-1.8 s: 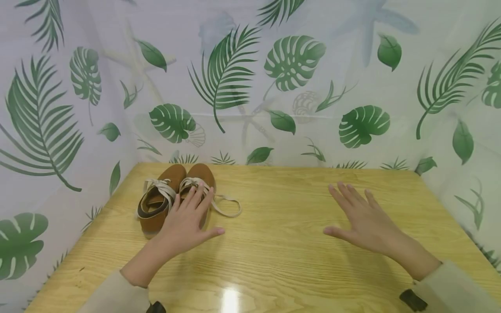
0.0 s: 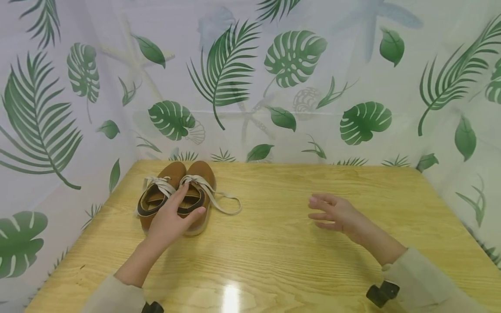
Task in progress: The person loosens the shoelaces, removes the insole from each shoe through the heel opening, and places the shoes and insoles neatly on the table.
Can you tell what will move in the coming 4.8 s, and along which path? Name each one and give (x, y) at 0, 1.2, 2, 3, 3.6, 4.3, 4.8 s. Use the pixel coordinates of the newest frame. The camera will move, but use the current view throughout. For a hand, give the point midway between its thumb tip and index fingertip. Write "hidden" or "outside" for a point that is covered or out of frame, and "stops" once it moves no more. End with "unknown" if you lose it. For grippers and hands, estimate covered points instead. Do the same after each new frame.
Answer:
left hand: (208, 193) (177, 193) (177, 198) stops
right hand: (314, 194) (312, 198) (304, 197) (288, 190) (275, 189) (261, 189) (250, 190)

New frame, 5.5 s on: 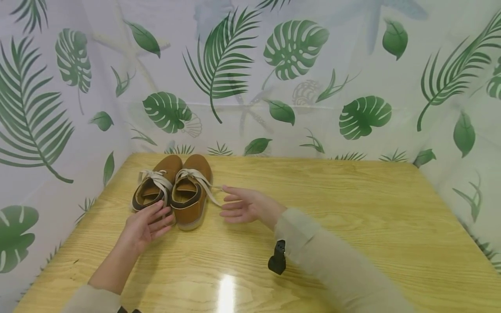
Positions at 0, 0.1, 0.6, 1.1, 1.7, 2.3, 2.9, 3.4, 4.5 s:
brown shoe with cream laces: (192, 190) (192, 190) (192, 190) (192, 190) (192, 189) (193, 189) (195, 190) (197, 191) (206, 192)
left hand: (179, 197) (180, 196) (184, 196) (187, 195) (192, 195) (191, 196) (192, 198) (195, 199) (203, 199)
right hand: (234, 190) (231, 190) (222, 190) (217, 188) (213, 189) (213, 191) (214, 193) (216, 194) (224, 196)

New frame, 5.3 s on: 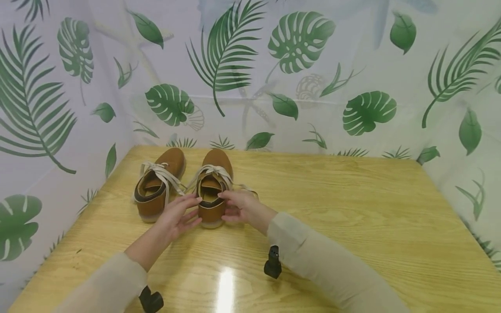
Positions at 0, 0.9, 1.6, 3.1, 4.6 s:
brown shoe with cream laces: (214, 186) (221, 188) (228, 189) (240, 191) (255, 195)
left hand: (211, 193) (216, 195) (222, 196) (233, 198) (250, 204)
right hand: (232, 192) (236, 194) (243, 196) (253, 200) (271, 205)

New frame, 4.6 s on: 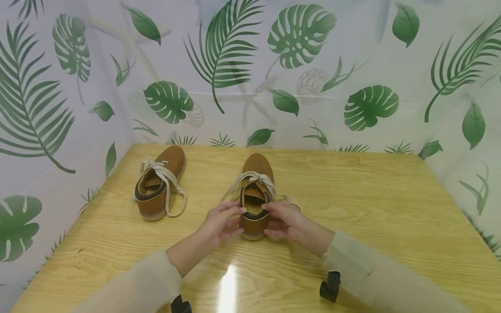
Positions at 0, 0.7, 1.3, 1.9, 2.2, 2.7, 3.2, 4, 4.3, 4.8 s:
brown shoe with cream laces: (256, 193) (258, 196) (259, 196) (259, 196) (259, 196) (263, 197) (269, 198) (275, 201) (277, 202) (279, 204)
left hand: (251, 202) (251, 204) (258, 208) (265, 210) (261, 209) (257, 207) (253, 202) (249, 192) (249, 191) (250, 188)
right hand: (272, 202) (272, 202) (290, 190) (272, 167) (268, 174) (281, 183) (290, 188) (298, 195) (300, 197) (303, 205)

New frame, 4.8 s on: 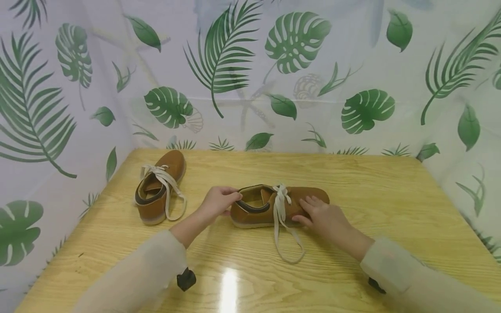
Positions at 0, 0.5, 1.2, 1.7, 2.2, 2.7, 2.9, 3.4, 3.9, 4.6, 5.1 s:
brown shoe with cream laces: (278, 207) (283, 213) (286, 217) (286, 217) (286, 217) (286, 217) (286, 217) (286, 217) (286, 217) (288, 221) (288, 222)
left hand: (249, 191) (252, 194) (255, 198) stops
right hand: (302, 207) (304, 215) (307, 220) (310, 209) (307, 192) (297, 192) (293, 192) (306, 176) (312, 172) (312, 192) (301, 185)

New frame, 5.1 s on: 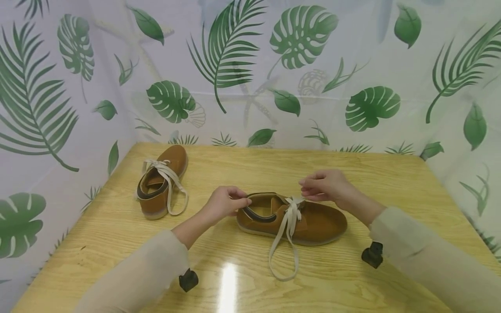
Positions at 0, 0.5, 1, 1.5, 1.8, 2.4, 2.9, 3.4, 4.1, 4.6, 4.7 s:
right hand: (303, 182) (292, 199) (302, 198) (303, 191) (303, 180) (315, 172) (307, 185) (295, 206) (307, 208) (318, 195) (321, 193)

